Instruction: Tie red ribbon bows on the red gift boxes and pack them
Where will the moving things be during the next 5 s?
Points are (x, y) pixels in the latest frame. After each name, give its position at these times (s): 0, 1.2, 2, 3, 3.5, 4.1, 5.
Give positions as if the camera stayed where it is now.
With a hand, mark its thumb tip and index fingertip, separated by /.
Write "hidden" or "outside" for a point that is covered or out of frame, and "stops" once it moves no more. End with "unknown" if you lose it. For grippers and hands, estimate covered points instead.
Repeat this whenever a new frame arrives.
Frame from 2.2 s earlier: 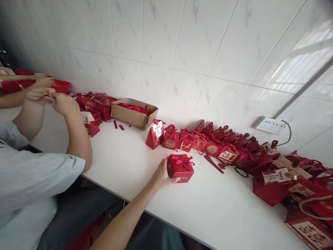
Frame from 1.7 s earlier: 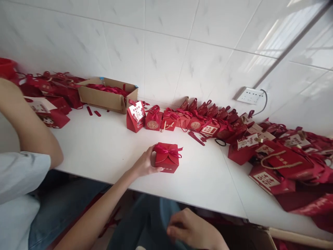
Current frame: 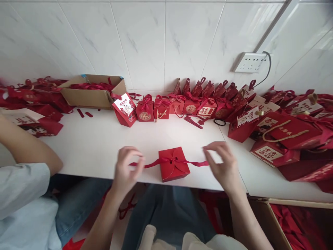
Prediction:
red satin ribbon: (173, 160) (174, 158) (176, 158) (177, 156) (177, 155) (175, 157) (176, 157)
left hand: (142, 157)/(142, 157) (167, 157)/(169, 160) (171, 158)/(172, 158) (158, 153)/(158, 150) (152, 145)/(150, 145) (144, 147)/(141, 148) (139, 149)/(142, 148)
right hand: (206, 151)/(205, 149) (180, 157)/(180, 161) (182, 160)/(186, 162) (195, 154)/(197, 158) (213, 150)/(209, 147) (229, 146)/(236, 143) (241, 165)/(238, 152)

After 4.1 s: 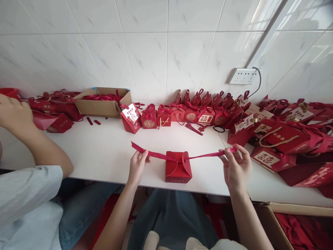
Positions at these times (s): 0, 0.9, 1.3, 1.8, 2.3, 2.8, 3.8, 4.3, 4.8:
square red gift box: (178, 167) (178, 167) (178, 167) (178, 167) (178, 167) (177, 164) (175, 164) (173, 167) (164, 166)
red satin ribbon: (178, 160) (178, 160) (178, 161) (176, 160) (176, 161) (174, 159) (175, 157) (172, 156) (177, 141)
left hand: (149, 151)/(146, 153) (145, 153)/(146, 153) (132, 149)/(135, 148) (130, 149)/(133, 150) (135, 151)/(138, 149) (137, 151)/(141, 149) (137, 154)/(136, 166) (145, 133)/(146, 142) (167, 122)/(169, 126)
right hand: (227, 149)/(233, 147) (238, 166)/(235, 154) (225, 166)/(228, 173) (229, 166)/(226, 168) (192, 178)/(184, 195) (197, 167)/(193, 168) (208, 139)/(208, 141) (201, 121)/(208, 116) (183, 125)/(186, 126)

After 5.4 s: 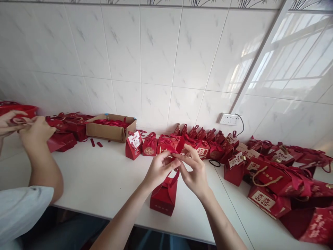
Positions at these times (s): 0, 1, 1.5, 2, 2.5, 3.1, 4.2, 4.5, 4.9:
red satin ribbon: (176, 160) (171, 169) (169, 166) (172, 164) (169, 187) (169, 187) (167, 191) stops
left hand: (181, 160)/(179, 159) (174, 156)/(174, 159) (172, 163)/(176, 164) (158, 159)/(159, 161) (139, 175)/(138, 177) (156, 184)/(156, 187) (153, 186)/(147, 196) (153, 187)/(146, 197) (156, 192)/(151, 199)
right hand: (179, 159)/(173, 159) (180, 166)/(176, 161) (173, 167)/(169, 160) (190, 159)/(197, 152) (215, 198)/(219, 193) (185, 190)/(184, 190) (180, 189)/(183, 199) (181, 190)/(185, 199) (171, 186)/(168, 191)

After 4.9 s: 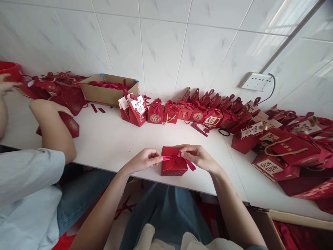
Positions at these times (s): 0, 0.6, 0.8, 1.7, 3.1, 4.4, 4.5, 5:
left hand: (164, 157)/(159, 163) (165, 157)/(167, 157) (163, 162)/(165, 161) (172, 147)/(170, 149) (174, 155)/(175, 156) (174, 154)/(176, 153) (173, 152)/(175, 158) (173, 150)/(174, 159)
right hand: (180, 153)/(177, 157) (175, 152)/(174, 152) (175, 153)/(174, 150) (174, 153)/(179, 149) (178, 156)/(177, 159) unknown

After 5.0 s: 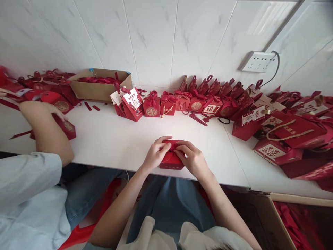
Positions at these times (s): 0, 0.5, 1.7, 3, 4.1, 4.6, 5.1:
red satin ribbon: (173, 147) (173, 149) (171, 150) (172, 151) (172, 151) (171, 153) (175, 155)
left hand: (170, 143)/(173, 152) (166, 143)/(168, 150) (163, 149)/(162, 154) (166, 151)/(164, 153) (163, 149)/(158, 157) (163, 150)/(161, 155) (167, 150)/(162, 158)
right hand: (178, 149)/(174, 152) (186, 147)/(180, 150) (178, 149)/(183, 157) (179, 150)/(186, 158) (181, 150)/(186, 159) unknown

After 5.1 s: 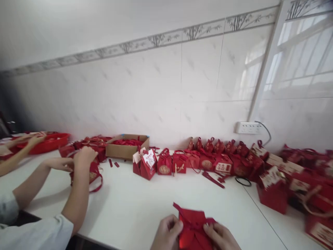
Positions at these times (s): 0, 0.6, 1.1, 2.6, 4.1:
square red gift box: (194, 231) (194, 231) (194, 231) (194, 231) (196, 219)
red satin ribbon: (194, 227) (195, 219) (197, 219) (191, 209) (199, 218)
left hand: (184, 218)/(180, 231) (185, 218)/(181, 227) (183, 213)/(180, 215) (165, 215)/(157, 197) (193, 215)/(195, 212)
right hand: (202, 219)/(207, 236) (207, 217)/(218, 233) (217, 217)/(218, 228) (222, 204)/(213, 201) unknown

